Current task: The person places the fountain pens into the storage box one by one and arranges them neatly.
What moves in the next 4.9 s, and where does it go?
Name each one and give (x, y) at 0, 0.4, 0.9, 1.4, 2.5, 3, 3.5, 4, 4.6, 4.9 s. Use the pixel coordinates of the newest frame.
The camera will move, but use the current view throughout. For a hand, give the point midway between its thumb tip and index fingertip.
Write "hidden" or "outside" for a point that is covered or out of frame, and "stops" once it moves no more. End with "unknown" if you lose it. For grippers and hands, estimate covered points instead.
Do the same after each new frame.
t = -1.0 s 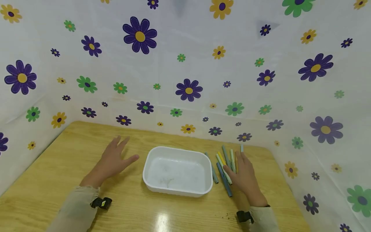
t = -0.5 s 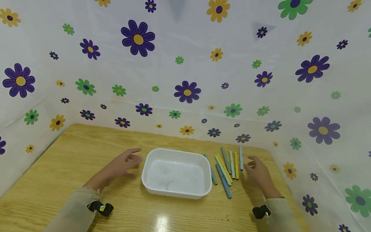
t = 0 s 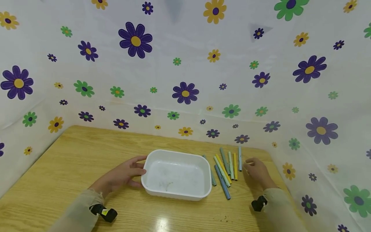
light blue fountain pen: (240, 159) (240, 159) (240, 163) (240, 164) (240, 166) (245, 164) (243, 158) (237, 154) (232, 150) (231, 152)
right hand: (244, 161) (241, 161) (240, 168) (240, 168) (239, 169) (244, 169) (242, 159) (235, 155) (232, 150) (230, 152)

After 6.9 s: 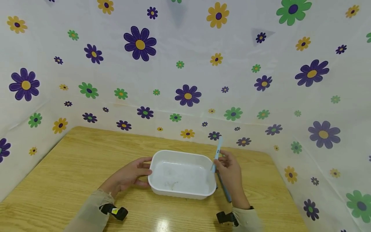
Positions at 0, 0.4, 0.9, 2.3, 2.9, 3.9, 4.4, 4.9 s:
light blue fountain pen: (217, 154) (200, 156) (181, 163) (165, 173) stops
right hand: (216, 154) (200, 156) (182, 162) (166, 174) (167, 176) (222, 155) (241, 169) (239, 173)

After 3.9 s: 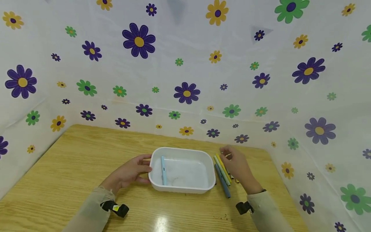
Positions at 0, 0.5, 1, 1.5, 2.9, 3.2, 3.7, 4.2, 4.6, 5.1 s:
yellow fountain pen: (235, 168) (235, 168) (235, 168) (235, 168) (243, 174) (244, 175) (246, 177) (245, 177) (246, 173) (246, 165)
right hand: (220, 152) (239, 165) (237, 170) (236, 171) (244, 178) (245, 179) (246, 180) (244, 180) (244, 174) (245, 163)

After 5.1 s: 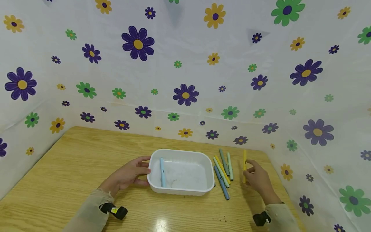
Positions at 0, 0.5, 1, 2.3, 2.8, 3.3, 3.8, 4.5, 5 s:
yellow fountain pen: (245, 166) (242, 158) (242, 157) (235, 158) (216, 157) (189, 162) (180, 168) (175, 169) (170, 170)
right hand: (244, 164) (242, 157) (241, 155) (235, 157) (217, 156) (190, 160) (180, 166) (176, 169) (172, 171)

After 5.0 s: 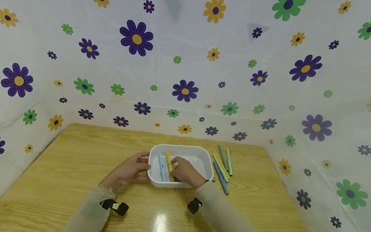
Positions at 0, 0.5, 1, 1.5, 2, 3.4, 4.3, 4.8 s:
right hand: (172, 168) (169, 169) (170, 169) (179, 161) (204, 149) (231, 162) stops

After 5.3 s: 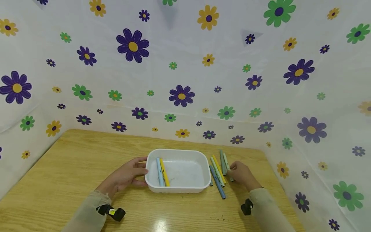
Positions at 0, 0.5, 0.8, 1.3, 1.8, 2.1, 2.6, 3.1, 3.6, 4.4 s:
pale green fountain pen: (228, 167) (228, 167) (228, 168) (229, 169) (235, 169) (237, 164) (239, 160) (235, 154) (233, 153) (229, 155)
right hand: (229, 169) (230, 171) (229, 173) (231, 174) (236, 171) (238, 168) (238, 162) (235, 156) (232, 155) (228, 157)

